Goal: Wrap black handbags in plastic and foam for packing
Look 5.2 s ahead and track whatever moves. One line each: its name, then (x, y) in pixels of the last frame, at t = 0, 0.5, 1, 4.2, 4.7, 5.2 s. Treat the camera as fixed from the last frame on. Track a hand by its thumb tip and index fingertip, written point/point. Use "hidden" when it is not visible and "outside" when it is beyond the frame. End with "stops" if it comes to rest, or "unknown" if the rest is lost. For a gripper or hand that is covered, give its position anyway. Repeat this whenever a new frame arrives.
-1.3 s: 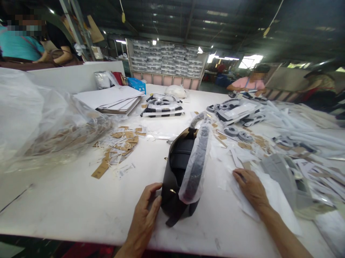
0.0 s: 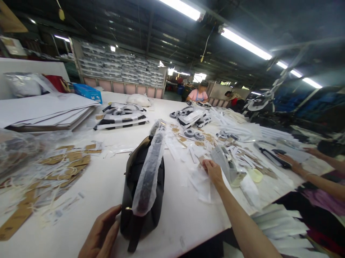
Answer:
thin white foam wrapping sheet: (205, 183) (210, 184) (199, 211) hidden hidden hidden
right hand: (204, 159)/(203, 163) (212, 154)/(210, 156) (216, 175)/(210, 174) (255, 167)/(255, 169) unknown

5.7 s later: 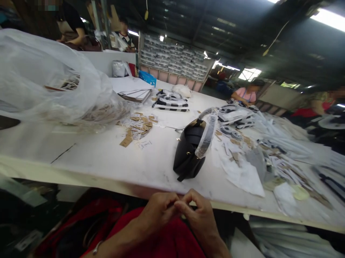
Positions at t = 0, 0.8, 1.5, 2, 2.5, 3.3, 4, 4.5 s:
black handbag with wrapped handle: (191, 150) (191, 148) (191, 148) (192, 148) (192, 148) (192, 144) stops
thin white foam wrapping sheet: hidden (165, 190) (165, 192) (162, 208) (173, 198) (188, 168) (185, 169) (190, 160)
left hand: (181, 203)/(176, 213) (161, 187)/(160, 191) (167, 190)/(167, 194) (171, 197)/(170, 195) (177, 182)/(175, 189) (186, 156)/(185, 161) (187, 160)/(185, 164) (188, 167)/(192, 162)
right hand: (178, 200)/(183, 208) (182, 179)/(182, 178) (179, 181)/(179, 180) (179, 180)/(179, 181) (187, 176)/(183, 176) (197, 161)/(194, 168) (191, 156)/(191, 166) (191, 154)/(193, 167)

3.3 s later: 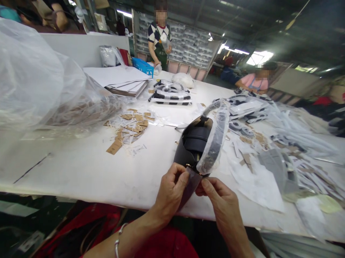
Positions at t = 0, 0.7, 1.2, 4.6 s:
thin white foam wrapping sheet: (190, 188) (186, 192) (193, 179) (192, 182)
left hand: (188, 171)/(187, 177) (189, 178)/(187, 184) (190, 190)/(196, 183) (196, 183)/(196, 192)
right hand: (202, 180)/(198, 186) (194, 175)/(195, 185) (194, 172)/(197, 188) (257, 198)/(259, 205)

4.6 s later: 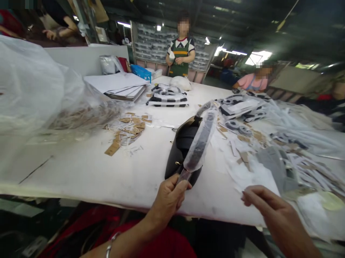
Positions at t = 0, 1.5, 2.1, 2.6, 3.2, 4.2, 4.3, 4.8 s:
black handbag with wrapped handle: (187, 150) (182, 153) (180, 155) (180, 156) (181, 156) (180, 153) (180, 153) (182, 156)
thin white foam wrapping sheet: (183, 179) (179, 206) (178, 210) (184, 221) (184, 224) hidden hidden (180, 202)
left hand: (186, 179)/(187, 188) (185, 186)/(189, 203) (183, 188)/(191, 212) (167, 182)/(184, 196) (173, 181)/(182, 204) (193, 203)/(191, 202) (201, 219)/(199, 203) (187, 210)/(188, 219)
right hand: (247, 193)/(250, 200) (187, 182)/(187, 182) (188, 191)/(188, 193) (186, 185)/(189, 197) (187, 188)/(189, 198) (178, 192)/(183, 201) (180, 198)/(185, 205) (180, 186)/(187, 202)

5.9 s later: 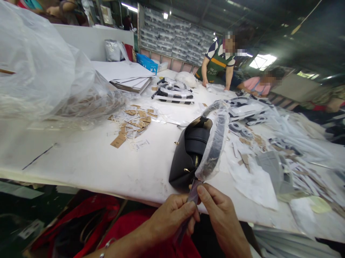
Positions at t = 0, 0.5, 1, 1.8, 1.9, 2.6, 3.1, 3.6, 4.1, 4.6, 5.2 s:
black handbag with wrapped handle: (192, 154) (198, 154) (199, 155) (194, 153) (193, 158) (192, 168) (189, 161) (186, 162) (185, 162) (194, 161) (190, 165)
thin white foam wrapping sheet: (189, 208) (213, 209) (198, 200) hidden hidden hidden hidden hidden hidden hidden hidden
left hand: (196, 202)/(198, 223) (190, 196)/(190, 210) (189, 180)/(189, 186) (211, 180)/(205, 181) (221, 187)/(214, 188) (190, 157)/(195, 149) (197, 126)/(194, 122) (200, 166)/(208, 161) (187, 191)/(204, 195) (196, 169)/(201, 163) (200, 186)/(192, 190)
right hand: (197, 188)/(193, 196) (213, 185)/(206, 196) (196, 191)/(208, 178) (243, 167)/(256, 163) (254, 169)/(263, 165) (233, 174)/(235, 169) (225, 176)/(217, 171) stops

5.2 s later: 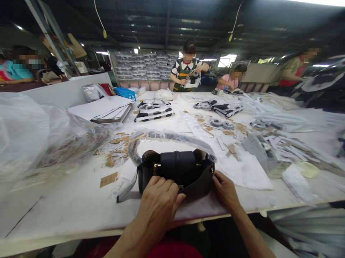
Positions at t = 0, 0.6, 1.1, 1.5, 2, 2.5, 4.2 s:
left hand: (182, 191)/(176, 198) (182, 192)/(187, 189) (185, 196)/(177, 175) (184, 198)/(178, 174) (169, 186)/(169, 186) (175, 185)/(173, 185) unknown
right hand: (211, 174)/(207, 173) (211, 174)/(207, 174) (211, 175)/(208, 174) (211, 175)/(209, 174) (211, 174)/(208, 174) (211, 173)/(207, 173) (226, 178)/(222, 175)

